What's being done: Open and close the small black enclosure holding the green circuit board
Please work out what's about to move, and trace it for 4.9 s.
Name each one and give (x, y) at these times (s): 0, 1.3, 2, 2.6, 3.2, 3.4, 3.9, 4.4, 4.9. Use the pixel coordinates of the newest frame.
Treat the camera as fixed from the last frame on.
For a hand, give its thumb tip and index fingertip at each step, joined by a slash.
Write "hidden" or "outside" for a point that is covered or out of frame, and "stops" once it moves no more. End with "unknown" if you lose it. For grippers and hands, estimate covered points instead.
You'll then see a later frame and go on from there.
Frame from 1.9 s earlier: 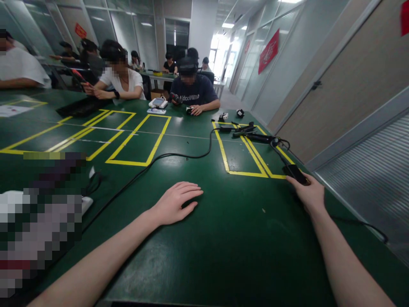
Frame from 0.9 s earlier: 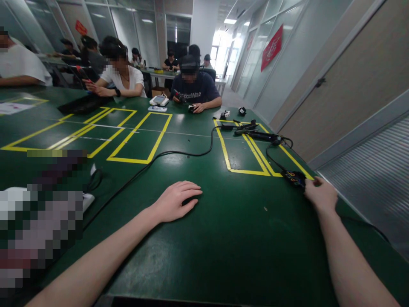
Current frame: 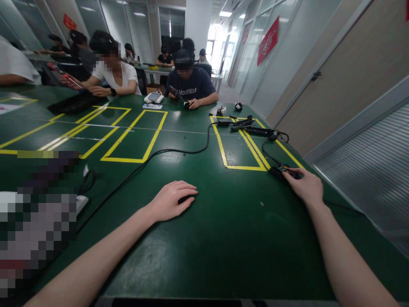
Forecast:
green circuit board with attached cables: (285, 170) (199, 213) (198, 213) (197, 199) (197, 200) (197, 198) (199, 193) (198, 197) (198, 206)
black plastic enclosure lid: hidden (202, 194) (198, 187) stops
black plastic enclosure base: (277, 173) (200, 227) (194, 228) (196, 211) stops
left hand: (193, 198)/(199, 196) (202, 236)/(203, 205) (192, 222)/(198, 201) (193, 204)/(192, 196) (177, 199)/(182, 193) (179, 196)/(180, 195) (183, 188)/(180, 193) (184, 190)/(174, 200) (186, 194)/(172, 205)
right hand: (281, 172)/(285, 172) (202, 219)/(197, 211) (204, 223)/(197, 196) (205, 204)/(197, 194) (215, 203)/(214, 200) (215, 199)/(216, 200) (216, 191)/(214, 195) (216, 195)/(220, 206) (214, 198)/(218, 209)

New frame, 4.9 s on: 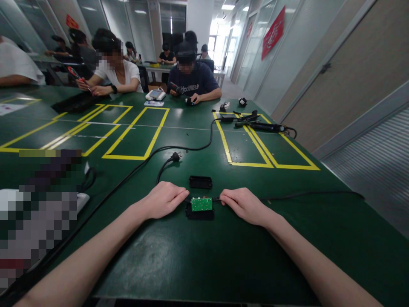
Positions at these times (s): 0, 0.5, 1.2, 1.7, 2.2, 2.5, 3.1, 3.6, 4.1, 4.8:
black plastic enclosure base: (200, 214) (200, 214) (200, 214) (202, 200) (203, 201) (203, 201) (203, 203) (203, 206) stops
left hand: (189, 192)/(174, 203) (189, 196)/(178, 200) (189, 197)/(186, 199) (184, 198)/(188, 200) (185, 198)/(191, 198) (185, 196)/(189, 201) (195, 206)/(198, 188) (194, 207)/(203, 182) (194, 206)/(202, 176) (195, 206)/(201, 189)
right hand: (219, 196)/(223, 207) (219, 200)/(218, 201) (217, 200)/(220, 204) (219, 191)/(215, 197) (216, 197)/(211, 199) (216, 197)/(210, 201) (215, 192)/(205, 185) (215, 190)/(211, 191) (217, 190)/(209, 181) (216, 193)/(213, 194)

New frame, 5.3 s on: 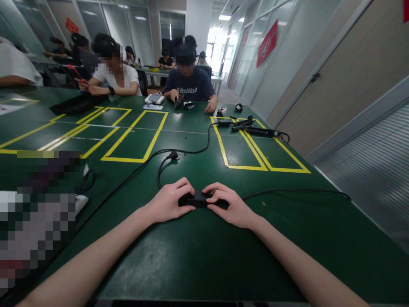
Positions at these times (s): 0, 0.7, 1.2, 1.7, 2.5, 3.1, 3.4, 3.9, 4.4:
black plastic enclosure lid: (200, 197) (200, 198) (201, 199) (203, 201) (203, 200) (205, 202) (205, 202) (207, 199) (214, 203)
left hand: (192, 208)/(194, 199) (192, 208)/(195, 196) (193, 204)/(199, 194) (201, 207)/(200, 198) (201, 207)/(204, 196) (201, 207)/(208, 195) (201, 207)/(207, 196) (199, 203)/(209, 195) (201, 206)/(212, 201)
right hand: (208, 205)/(211, 208) (211, 208)/(212, 206) (205, 208)/(199, 196) (204, 208)/(201, 200) (205, 207)/(200, 196) (207, 205)/(202, 198) (206, 205)/(203, 199) (205, 208)/(204, 195) (211, 200)/(210, 195)

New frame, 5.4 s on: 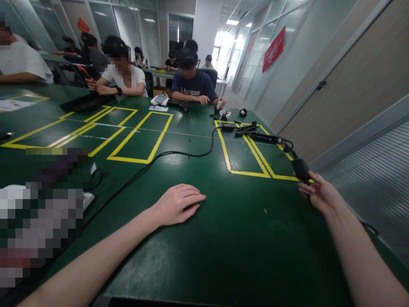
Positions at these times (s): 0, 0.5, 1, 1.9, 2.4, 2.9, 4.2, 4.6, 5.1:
green circuit board with attached cables: hidden hidden hidden (289, 180) (311, 178) (287, 177) (199, 211) (201, 210) (202, 202)
black plastic enclosure lid: (301, 169) (295, 173) (291, 176) (290, 173) (292, 175) hidden (206, 193) (202, 194) (200, 187)
black plastic enclosure base: hidden hidden hidden (287, 184) (288, 184) (282, 182) (202, 230) (202, 227) (203, 212)
left hand: (199, 205)/(207, 200) (199, 205)/(205, 200) (198, 205)/(204, 200) (198, 205)/(203, 203) (198, 205)/(202, 203) (198, 206)/(202, 204) (203, 230)/(210, 194) (199, 217)/(204, 200) (192, 201)/(197, 197)

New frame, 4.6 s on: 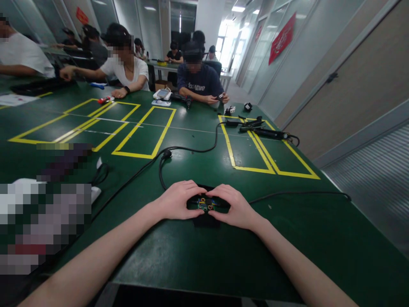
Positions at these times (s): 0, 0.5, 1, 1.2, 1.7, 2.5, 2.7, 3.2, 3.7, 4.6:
green circuit board with attached cables: (205, 205) (206, 197) (203, 196) (204, 193) (206, 197) (204, 197) stops
black plastic enclosure base: (207, 221) (209, 206) (209, 206) (209, 206) (209, 206) (209, 206) (209, 206) (209, 206) (212, 197) (210, 194)
left hand: (203, 212)/(208, 195) (196, 196)/(201, 191) (188, 195)/(187, 195) (190, 191)/(189, 193) (194, 190)/(185, 198) (193, 192)/(187, 197) (192, 195)/(187, 196) (191, 194)/(194, 192) (193, 193)/(194, 197) (192, 189)/(197, 187)
right hand: (209, 211)/(205, 198) (215, 199)/(211, 191) (219, 197)/(222, 199) (219, 192)/(219, 196) (222, 193)/(221, 199) (219, 198)/(221, 199) (220, 198)/(221, 198) (220, 195)/(216, 195) (219, 195)/(218, 200) (222, 197)/(208, 195)

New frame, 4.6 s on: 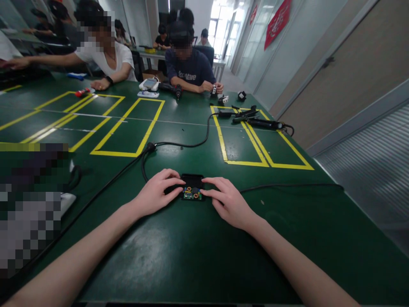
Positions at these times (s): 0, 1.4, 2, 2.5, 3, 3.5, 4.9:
black plastic enclosure lid: (192, 180) (192, 180) (192, 180) (195, 185) (195, 187) (194, 188) (193, 198)
black plastic enclosure base: (193, 199) (192, 203) (192, 206) stops
left hand: (181, 188)/(186, 185) (189, 205)/(190, 190) (190, 206)/(190, 191) (187, 194)/(189, 191) (186, 197)/(187, 193) (185, 197)/(176, 192) (186, 205)/(187, 193)
right hand: (213, 195)/(198, 193) (205, 199)/(194, 193) (205, 199)/(194, 194) (208, 187)/(203, 179) (207, 188)/(204, 182) (207, 191)/(204, 185) (200, 211)/(200, 202)

